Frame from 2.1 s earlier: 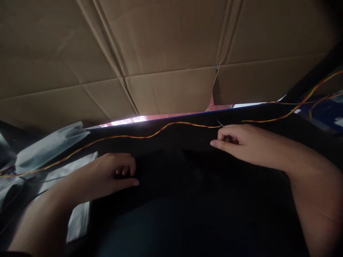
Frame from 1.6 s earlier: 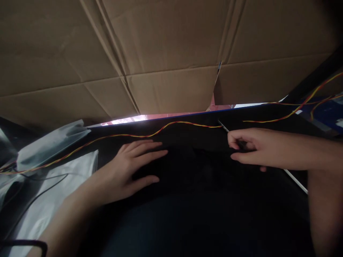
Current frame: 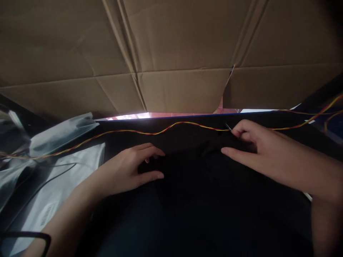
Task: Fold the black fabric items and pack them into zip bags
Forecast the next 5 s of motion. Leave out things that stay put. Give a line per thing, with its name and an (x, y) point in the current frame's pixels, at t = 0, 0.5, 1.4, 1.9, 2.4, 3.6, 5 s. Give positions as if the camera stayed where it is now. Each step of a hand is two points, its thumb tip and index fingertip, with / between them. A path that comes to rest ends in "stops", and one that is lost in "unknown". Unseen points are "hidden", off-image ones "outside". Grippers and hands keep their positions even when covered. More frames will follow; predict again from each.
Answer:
black fabric garment: (188, 175) (165, 183) (175, 174) (168, 179) (170, 187) (168, 175) (174, 193)
frosted zip bag with barcode label: (62, 189) (62, 189) (62, 189) (62, 189) hidden (120, 181) (150, 199)
left hand: (163, 172)/(164, 158) (148, 157)/(149, 154) (164, 167)/(168, 156) (130, 151)/(129, 151) unknown

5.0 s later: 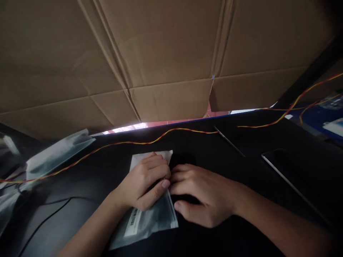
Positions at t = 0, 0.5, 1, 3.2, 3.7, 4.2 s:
black fabric garment: (170, 196) (163, 197) (169, 182) (171, 199) (166, 212) (163, 210)
frosted zip bag with barcode label: (147, 201) (149, 191) (160, 175) (163, 200) (165, 215) (162, 212)
left hand: (168, 180)/(165, 187) (175, 180)/(173, 181) (171, 213)/(179, 153) (172, 206)/(179, 152) (176, 166)/(179, 162) (165, 153)/(161, 165)
right hand: (174, 203)/(174, 204) (174, 196)/(174, 196) (176, 185)/(169, 175) unknown

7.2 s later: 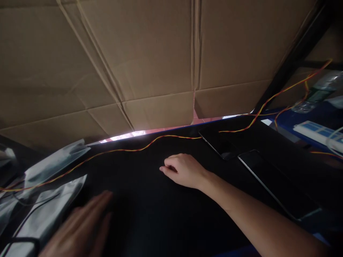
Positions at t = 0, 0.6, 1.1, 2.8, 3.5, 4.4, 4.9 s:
black fabric garment: hidden hidden hidden hidden (135, 198) (143, 167) (143, 175)
frosted zip bag with barcode label: (46, 214) (46, 214) (46, 214) (120, 205) (135, 198) (142, 175) (139, 184)
left hand: (104, 221)/(109, 194) (163, 176)/(162, 152) (163, 175)/(162, 152) (119, 197)/(112, 211) (151, 162)/(144, 171) (144, 185)/(137, 195) (140, 193)/(133, 208)
right hand: (163, 168)/(176, 174) (164, 169)/(165, 149) (163, 168)/(164, 150) (164, 169)/(162, 151) (145, 203)/(143, 212) (148, 184)/(150, 184) (158, 172)/(156, 177)

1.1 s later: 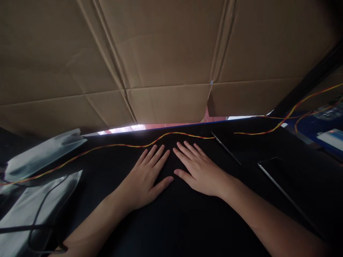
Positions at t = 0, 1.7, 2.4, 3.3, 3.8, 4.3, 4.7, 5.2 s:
black fabric garment: hidden hidden (141, 210) (153, 172) (152, 182) (162, 195) (165, 210) (165, 201)
frosted zip bag with barcode label: (40, 211) (119, 211) (138, 203) (148, 178) (144, 190) (161, 202) (162, 213) (159, 204)
left hand: (172, 180)/(170, 152) (121, 210)/(110, 225) (159, 163)/(149, 173) (154, 195)/(145, 210) (151, 210)/(142, 233) unknown
right hand: (173, 172)/(173, 149) (174, 172)/(171, 150) (155, 220)/(151, 228) (161, 197)/(162, 195) (169, 178)/(166, 183) (182, 157)/(178, 160) (181, 168)/(186, 172) (175, 178)/(179, 176)

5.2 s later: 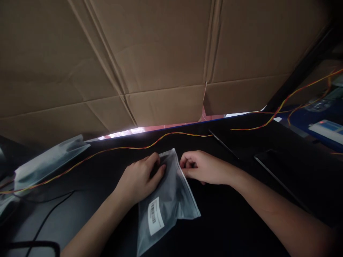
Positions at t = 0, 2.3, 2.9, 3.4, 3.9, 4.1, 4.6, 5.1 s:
black fabric garment: (169, 196) (183, 173) (175, 180) (170, 187) (169, 182) (170, 185) (169, 192) (170, 189)
frosted zip bag with barcode label: (163, 200) (78, 212) stops
left hand: (164, 166)/(157, 170) (173, 186)/(158, 184) (157, 179)/(142, 184) (149, 192)/(142, 187) (148, 166)/(147, 172) (150, 175)/(149, 177) (142, 224)/(146, 208) (159, 180)/(156, 178)

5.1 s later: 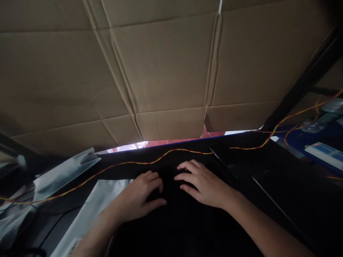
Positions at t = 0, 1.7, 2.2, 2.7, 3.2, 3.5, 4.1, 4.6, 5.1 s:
black fabric garment: (174, 207) (180, 219) (185, 214) (199, 219) (199, 222) (193, 224) (176, 220) (177, 226) (184, 223)
left hand: (163, 198)/(161, 195) (123, 225)/(129, 212) (156, 226)/(165, 206) (177, 213)/(185, 198) (164, 218)/(173, 206) (146, 230)/(153, 211) (160, 235)/(170, 221) (157, 233)/(168, 213) (163, 241)/(171, 230)
right hand: (183, 185)/(175, 181) (241, 219)/(231, 209) (224, 219)/(215, 213) (228, 192)/(223, 191) (253, 214)/(252, 205) (244, 213)/(251, 220) (192, 219)/(182, 221) (196, 234)/(178, 219) (202, 215)/(204, 213)

